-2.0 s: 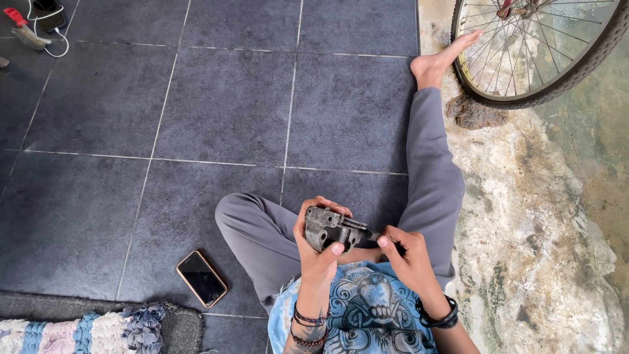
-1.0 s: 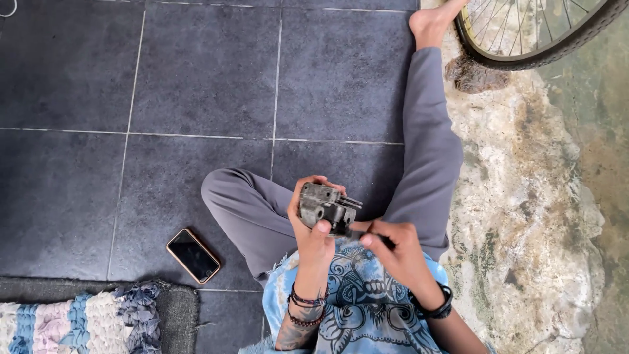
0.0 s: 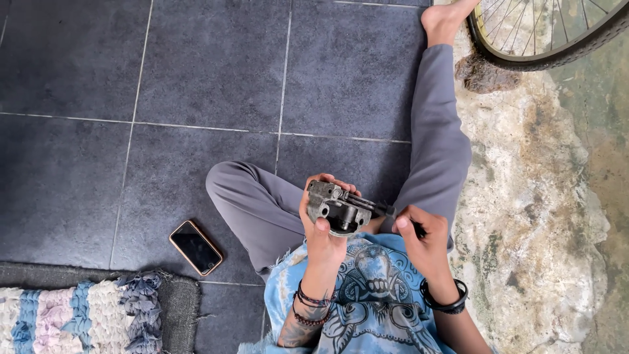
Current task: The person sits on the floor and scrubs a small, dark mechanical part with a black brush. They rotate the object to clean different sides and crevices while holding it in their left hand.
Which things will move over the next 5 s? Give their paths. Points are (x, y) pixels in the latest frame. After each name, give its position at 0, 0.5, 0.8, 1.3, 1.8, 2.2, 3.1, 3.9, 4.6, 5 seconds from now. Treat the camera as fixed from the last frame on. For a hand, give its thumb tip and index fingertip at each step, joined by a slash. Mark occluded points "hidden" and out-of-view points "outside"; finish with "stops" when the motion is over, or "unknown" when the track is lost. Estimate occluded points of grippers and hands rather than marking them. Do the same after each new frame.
gray metal mechanical part: (335, 207) (343, 210) (349, 210) (348, 209) (352, 205) (354, 200) (348, 197) (345, 195) (345, 197) (348, 201)
black brush: (405, 220) (388, 224) (393, 226) (393, 224) (391, 219) (406, 212) (424, 199) (400, 205) (393, 216) (411, 211)
left hand: (317, 221)/(331, 179) (322, 210)/(340, 185) (325, 206)/(347, 187) (322, 205)/(344, 188) (337, 201)/(354, 186) (333, 196)/(353, 183) (370, 211)/(345, 179) (365, 207)/(339, 179) (366, 220)/(344, 179) (376, 222)/(351, 185)
right hand: (398, 208)/(395, 232) (380, 212)/(380, 231) (386, 213)/(386, 234) (387, 212)/(393, 238) (388, 207)/(389, 233) (404, 199)/(400, 223) (422, 190)/(417, 211) (398, 196)/(403, 222) (389, 210)/(386, 226) (410, 200)/(404, 222)

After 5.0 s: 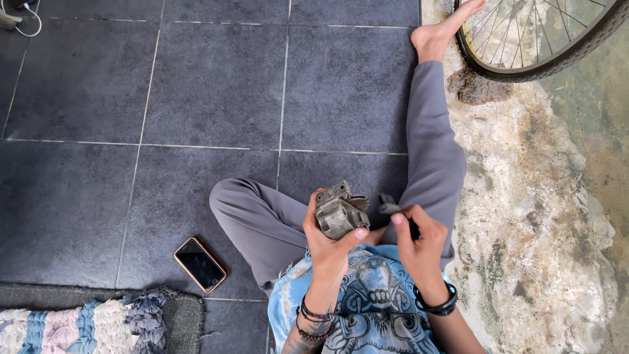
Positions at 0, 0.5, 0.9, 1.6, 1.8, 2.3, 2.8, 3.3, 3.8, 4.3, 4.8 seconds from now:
gray metal mechanical part: (340, 210) (346, 215) (346, 215) (343, 210) (348, 217) (348, 222) (355, 226) (356, 227) (352, 225) (351, 216) (351, 211)
black brush: (403, 217) (387, 228) (392, 225) (405, 223) (408, 211) (418, 213) (411, 211) (412, 213) (427, 208) (384, 236) (412, 214)
left hand: (367, 229)/(343, 195) (377, 231)/(348, 203) (374, 234)/(348, 205) (335, 211)/(327, 184) (343, 213)/(331, 185) (339, 213)/(332, 188) (352, 215)/(341, 190) (352, 221)/(343, 192) (353, 224)/(343, 193) (367, 232)/(352, 194) (331, 209)/(349, 188)
right hand: (401, 207)/(397, 229) (380, 215)/(381, 233) (384, 214)/(387, 235) (397, 217)/(394, 233) (394, 204)/(404, 220) (409, 206)/(414, 220) (390, 212)/(410, 217) (391, 217)/(409, 218) (417, 206)/(420, 214) (379, 236)/(380, 247) (397, 220)/(400, 221)

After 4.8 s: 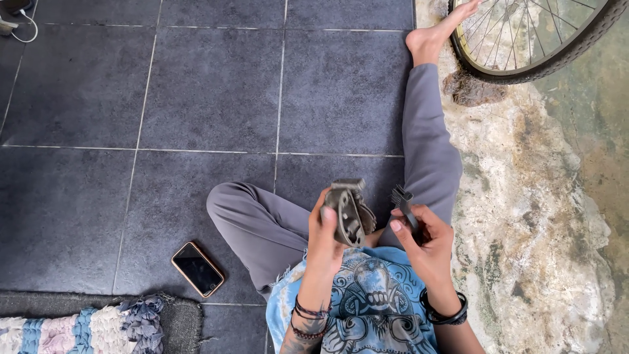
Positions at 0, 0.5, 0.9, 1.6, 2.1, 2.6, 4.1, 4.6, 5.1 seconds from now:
gray metal mechanical part: (348, 211) (342, 209) (329, 203) (338, 216) (335, 215) (341, 215) (343, 216) (343, 217) (348, 209)
black brush: (409, 214) (415, 212) (410, 200) (398, 230) (387, 232) (387, 239) (396, 230) (405, 219) (401, 224)
left hand: (328, 210)/(346, 189) (315, 214)/(354, 181) (298, 198)/(323, 178) (314, 206)/(338, 187) (322, 210)/(334, 189) (327, 212)/(337, 191) (331, 212)/(341, 191) (341, 216)/(340, 191) (333, 205)/(343, 177)
right hand: (395, 221)/(397, 222) (393, 214)/(397, 209) (407, 200)/(394, 214) (387, 231)/(388, 217) (368, 249)/(381, 235) (360, 263)/(380, 243) (369, 255)/(385, 233) (376, 229)/(396, 219) (374, 237)/(391, 226)

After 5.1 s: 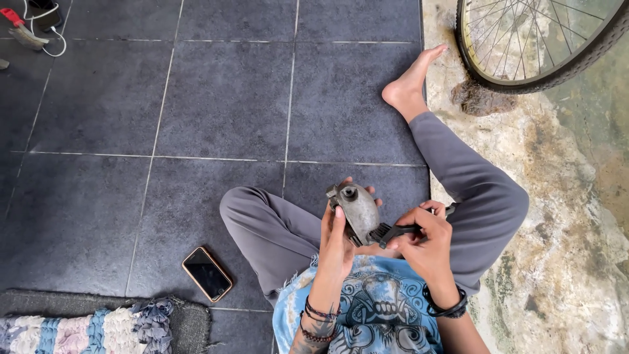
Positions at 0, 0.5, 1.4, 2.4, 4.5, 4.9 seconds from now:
gray metal mechanical part: (355, 212) (356, 213) (354, 221) (358, 227) (350, 226) (347, 227)
black brush: (408, 229) (420, 219) (410, 232) (400, 234) hidden hidden
left hand: (341, 208)/(350, 181) (364, 221)/(349, 184) (375, 240)/(349, 186) (383, 244)/(364, 203) (372, 241)/(354, 201) (369, 240)/(351, 202)
right hand: (380, 241)/(398, 231) (389, 227)/(407, 220) (391, 244)/(403, 234) (400, 232)/(397, 233) (446, 60)/(433, 62) (442, 52)/(429, 56)

